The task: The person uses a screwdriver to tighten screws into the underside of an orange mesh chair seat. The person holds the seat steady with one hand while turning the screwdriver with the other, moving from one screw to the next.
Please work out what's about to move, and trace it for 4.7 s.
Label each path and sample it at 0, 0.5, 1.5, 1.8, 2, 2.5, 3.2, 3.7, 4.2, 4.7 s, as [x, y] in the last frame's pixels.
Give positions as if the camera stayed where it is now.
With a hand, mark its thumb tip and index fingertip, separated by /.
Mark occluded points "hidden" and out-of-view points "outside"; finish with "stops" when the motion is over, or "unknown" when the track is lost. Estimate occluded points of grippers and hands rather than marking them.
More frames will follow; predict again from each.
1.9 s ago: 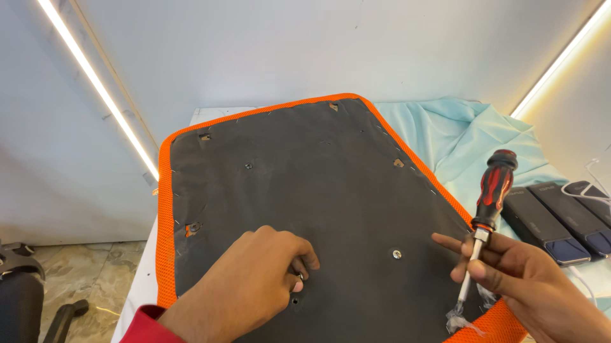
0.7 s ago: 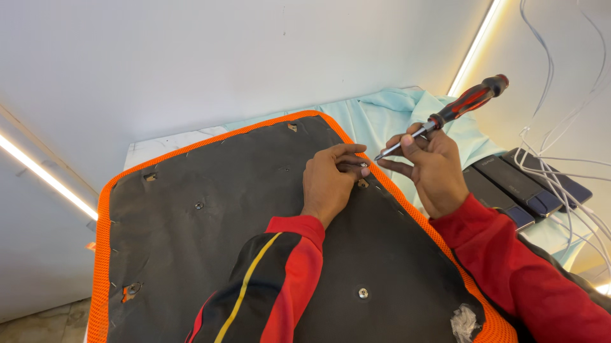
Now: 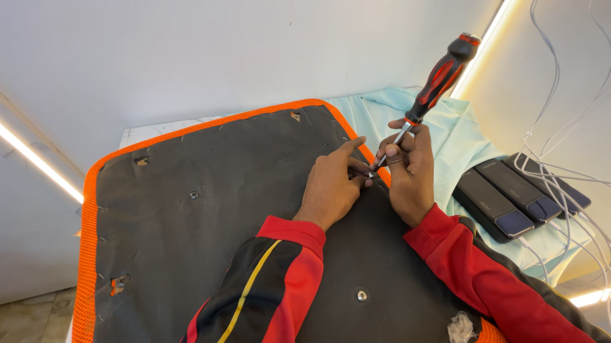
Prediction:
red and black screwdriver: [420, 108] [408, 109] [395, 112] [396, 117] [390, 115] [390, 115] [394, 114] [396, 116] [387, 124] [408, 111]
left hand: [362, 179]/[364, 139] [361, 177]/[365, 140] [375, 174]/[368, 145] [371, 174]/[368, 142] [370, 173]/[368, 143] [364, 173]/[373, 143] [372, 184]/[374, 145] [373, 180]/[372, 147] [369, 174]/[369, 132] [360, 177]/[358, 120]
right hand: [390, 142]/[394, 126] [382, 148]/[386, 132] [375, 154]/[378, 144] [381, 154]/[377, 146] [377, 155]/[379, 147] [373, 154]/[380, 147] [384, 153]/[375, 144] [375, 156]/[382, 149] [375, 156]/[371, 149] [380, 150]/[380, 137]

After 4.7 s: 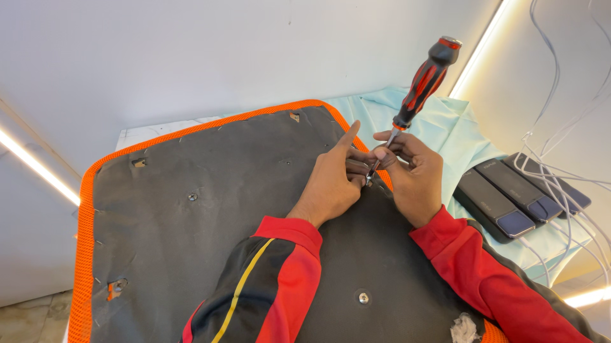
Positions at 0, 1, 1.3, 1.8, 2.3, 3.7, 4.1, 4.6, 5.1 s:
red and black screwdriver: [409, 111] [392, 116] [387, 112] [389, 114] [394, 116] [374, 117] [374, 116] [385, 122] [380, 117]
left hand: [360, 177]/[358, 120] [368, 181]/[366, 136] [368, 182]/[372, 145] [349, 150]/[351, 135] [350, 155]/[355, 134] [369, 185]/[365, 133] [367, 185]/[367, 137] [369, 184]/[368, 153] [366, 183]/[369, 138]
right hand: [381, 150]/[380, 137] [376, 154]/[378, 140] [375, 150]/[373, 130] [373, 151]/[377, 137] [373, 154]/[379, 136] [371, 156]/[373, 137] [370, 157]/[374, 139] [370, 158]/[368, 141] [373, 156]/[369, 140]

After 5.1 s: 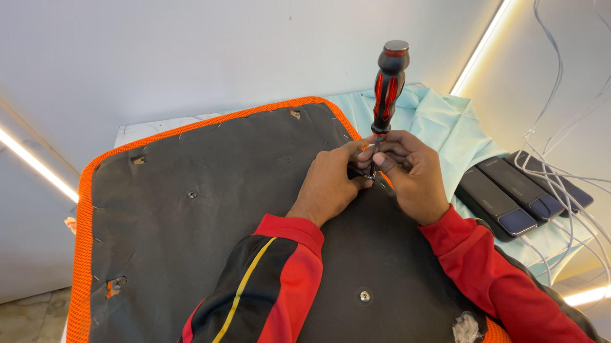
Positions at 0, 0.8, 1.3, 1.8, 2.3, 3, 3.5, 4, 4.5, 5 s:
red and black screwdriver: [383, 116] [392, 114] [407, 113] [383, 124] [367, 121] [394, 111] [388, 116] [386, 121] [405, 119] [392, 120]
left hand: [368, 183]/[372, 138] [370, 183]/[372, 148] [370, 182]/[371, 153] [371, 182]/[372, 152] [371, 180]/[372, 152] [376, 174]/[377, 147] [376, 177]/[374, 152] [376, 177]/[373, 150] stops
right hand: [376, 156]/[371, 140] [379, 151]/[379, 137] [383, 151]/[379, 134] [372, 158]/[376, 143] [371, 158]/[368, 143] [375, 151]/[377, 126] [374, 153]/[381, 134] [373, 155]/[375, 144] stops

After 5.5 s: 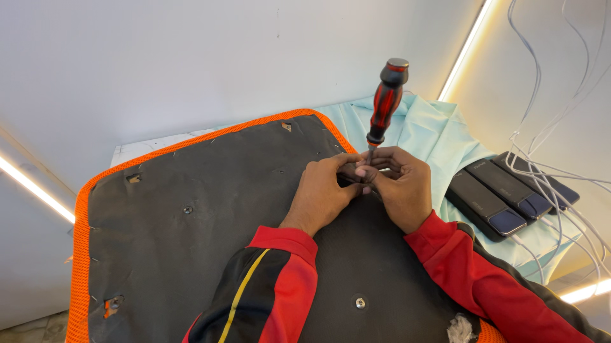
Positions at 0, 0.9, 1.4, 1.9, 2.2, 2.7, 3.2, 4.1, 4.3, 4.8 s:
red and black screwdriver: [379, 127] [383, 131] [392, 129] [380, 131] [378, 130] [376, 139] [405, 129] [383, 124] [381, 128] [388, 129]
left hand: [361, 187]/[361, 158] [361, 185]/[361, 154] [362, 184]/[359, 153] [361, 192]/[345, 131] [363, 192]/[347, 131] [357, 190]/[352, 134] [344, 182]/[347, 130] [354, 182]/[357, 158] [354, 184]/[358, 160] [354, 187]/[362, 163]

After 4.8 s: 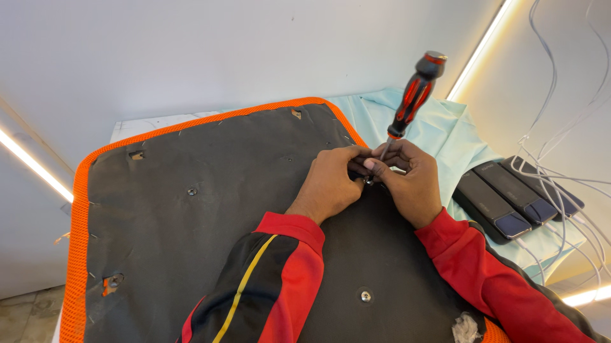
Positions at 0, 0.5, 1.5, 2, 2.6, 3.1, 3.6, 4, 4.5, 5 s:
left hand: [363, 178]/[372, 154] [363, 175]/[371, 155] [363, 176]/[371, 156] [363, 175]/[371, 155] [362, 174]/[372, 139] [363, 176]/[371, 148] [363, 178]/[371, 150] [363, 177]/[372, 148] [369, 187]/[372, 130] [370, 184]/[363, 119]
right hand: [372, 161]/[375, 152] [379, 158]/[382, 143] [378, 158]/[378, 143] [374, 160]/[381, 149] [373, 163]/[375, 154] [383, 155]/[383, 146] [379, 160]/[380, 145] [375, 159]/[381, 153] [378, 158]/[385, 154] [383, 162]/[374, 148]

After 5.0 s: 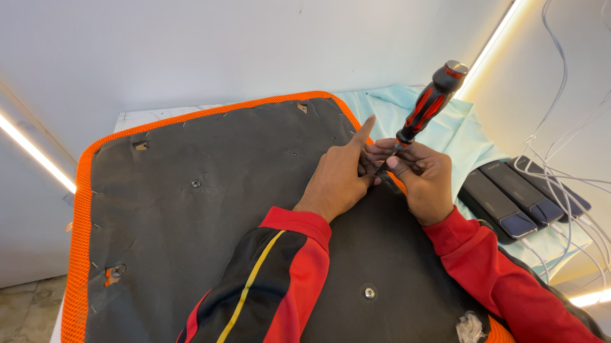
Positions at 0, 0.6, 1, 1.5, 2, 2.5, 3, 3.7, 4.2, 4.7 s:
red and black screwdriver: [411, 128] [408, 122] [398, 118] [403, 118] [409, 121] [414, 122] [410, 122] [407, 120] [407, 120] [398, 119]
left hand: [375, 180]/[370, 114] [373, 178]/[365, 113] [374, 177]/[377, 131] [372, 178]/[376, 134] [364, 172]/[376, 134] [373, 179]/[377, 135] stops
right hand: [389, 158]/[380, 144] [389, 156]/[385, 148] [379, 155]/[386, 143] [385, 153]/[385, 148] [380, 155]/[391, 152] [385, 154]/[386, 148] [387, 155]/[386, 147] [389, 154]/[390, 144] [389, 151]/[386, 140] [387, 153]/[385, 140]

